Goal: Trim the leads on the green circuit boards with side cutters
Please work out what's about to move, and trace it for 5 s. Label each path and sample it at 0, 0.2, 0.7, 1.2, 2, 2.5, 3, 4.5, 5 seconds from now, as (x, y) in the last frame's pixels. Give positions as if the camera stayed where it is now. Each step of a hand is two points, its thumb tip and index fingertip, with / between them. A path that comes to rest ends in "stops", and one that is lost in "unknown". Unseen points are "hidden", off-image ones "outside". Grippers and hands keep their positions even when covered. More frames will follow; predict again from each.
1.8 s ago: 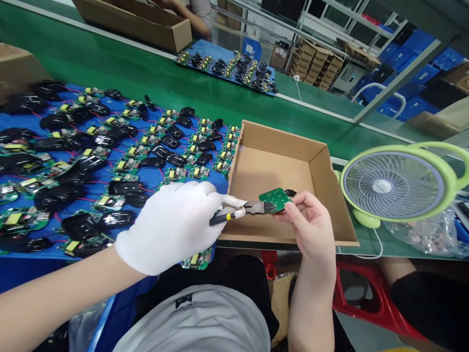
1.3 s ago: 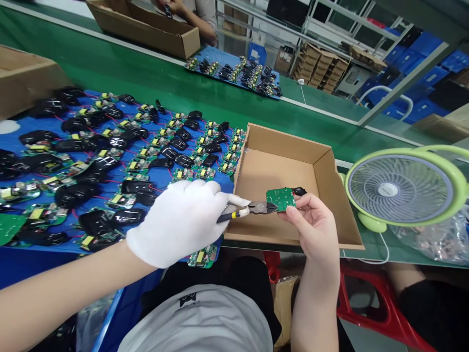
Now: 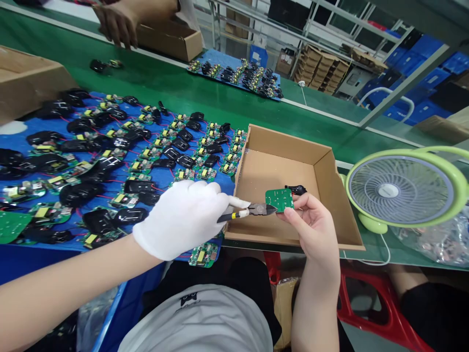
side cutters with black and yellow handles: (248, 211) (246, 206) (241, 200) (245, 208) (246, 207) (245, 207) (243, 206) (249, 210) (248, 212)
green circuit board with wired black plug: (279, 200) (279, 199) (278, 207) (275, 204) (275, 204) stops
left hand: (222, 203)/(224, 207) (222, 201)/(221, 203) (222, 199)/(219, 204) (218, 205)/(227, 203) (216, 202)/(217, 206) (219, 201)/(215, 206) (220, 198)/(211, 205) (223, 208)/(222, 208) (221, 206)/(217, 212)

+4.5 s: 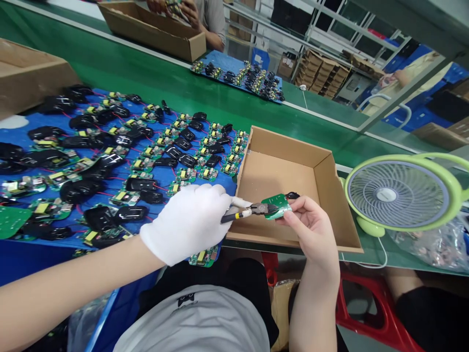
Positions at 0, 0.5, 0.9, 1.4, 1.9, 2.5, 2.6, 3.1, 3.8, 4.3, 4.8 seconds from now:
side cutters with black and yellow handles: (250, 211) (249, 213) (243, 198) (245, 204) (244, 205) (243, 208) (243, 208) (235, 204) (80, 227) (44, 210) outside
green circuit board with wired black plug: (276, 206) (275, 208) (278, 207) (282, 210) (283, 211) (285, 213) (286, 214) (283, 211) (253, 156) (232, 118) (232, 118)
green circuit board with wired black plug: hidden hidden hidden hidden hidden hidden hidden hidden (128, 254) (128, 254) (141, 241)
left hand: (225, 208)/(224, 208) (222, 206)/(218, 212) (225, 199)/(223, 201) (224, 203)/(224, 209) (222, 205)/(219, 213) (220, 209)/(222, 214) (221, 209)/(223, 213) (223, 204)/(221, 211) (85, 230)/(106, 228) (65, 209)/(89, 218) (8, 231)/(23, 256)
right hand: (282, 209)/(291, 217) (281, 210)/(290, 217) (289, 204)/(291, 214) (294, 203)/(295, 214) stops

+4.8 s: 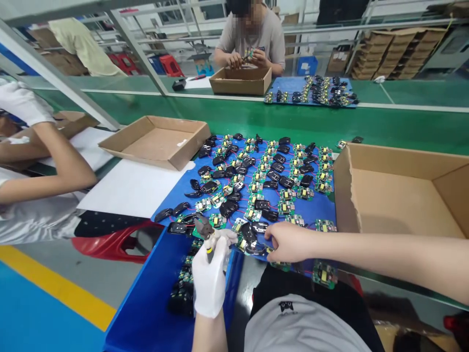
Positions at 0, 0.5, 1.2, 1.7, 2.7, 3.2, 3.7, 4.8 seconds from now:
side cutters with black and yellow handles: (209, 238) (225, 239) (319, 240) (378, 238) (384, 230) (398, 224) (397, 222) (403, 234)
green circuit board with wired black plug: (270, 248) (316, 207) (461, 244) outside outside outside outside outside
left hand: (224, 235)/(226, 250) (243, 237)/(244, 245) (337, 241)/(320, 231) (353, 230)/(364, 230) (358, 219)/(367, 217) (373, 211)/(375, 211) (375, 210)/(375, 211) (374, 217)/(365, 222)
right hand: (270, 259)/(269, 248) (306, 217)/(308, 216) (437, 250)/(437, 213) (443, 257)/(465, 235) (459, 261)/outside outside outside/(460, 217) outside/(460, 222)

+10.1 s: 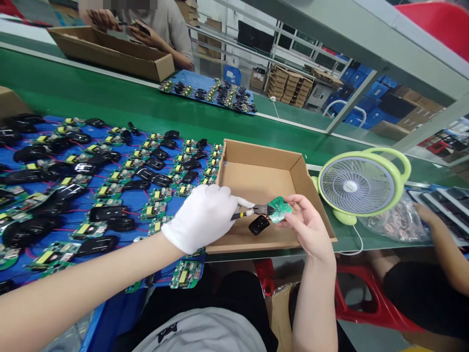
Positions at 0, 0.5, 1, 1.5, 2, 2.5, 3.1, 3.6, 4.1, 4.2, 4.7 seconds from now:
right hand: (284, 211)/(285, 201) (283, 212)/(285, 203) (284, 210)/(285, 201) (284, 211)/(285, 203) (284, 210)/(286, 202) (286, 208)/(289, 199) (291, 208)/(294, 201) stops

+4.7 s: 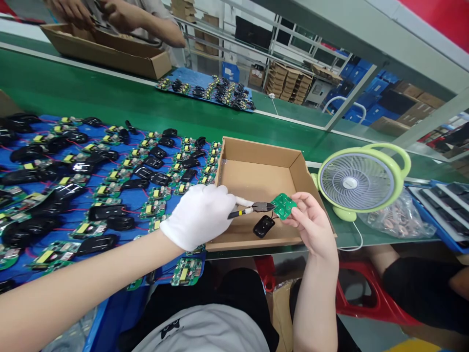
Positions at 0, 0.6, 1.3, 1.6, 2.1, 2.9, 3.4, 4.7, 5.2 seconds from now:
left hand: (227, 202)/(223, 209) (234, 202)/(235, 204) (234, 203)/(227, 208) (239, 198)/(233, 201) (241, 197)/(241, 197) (243, 199)/(235, 204) (232, 202)/(228, 210) (239, 200)/(233, 207) (236, 201)/(230, 209)

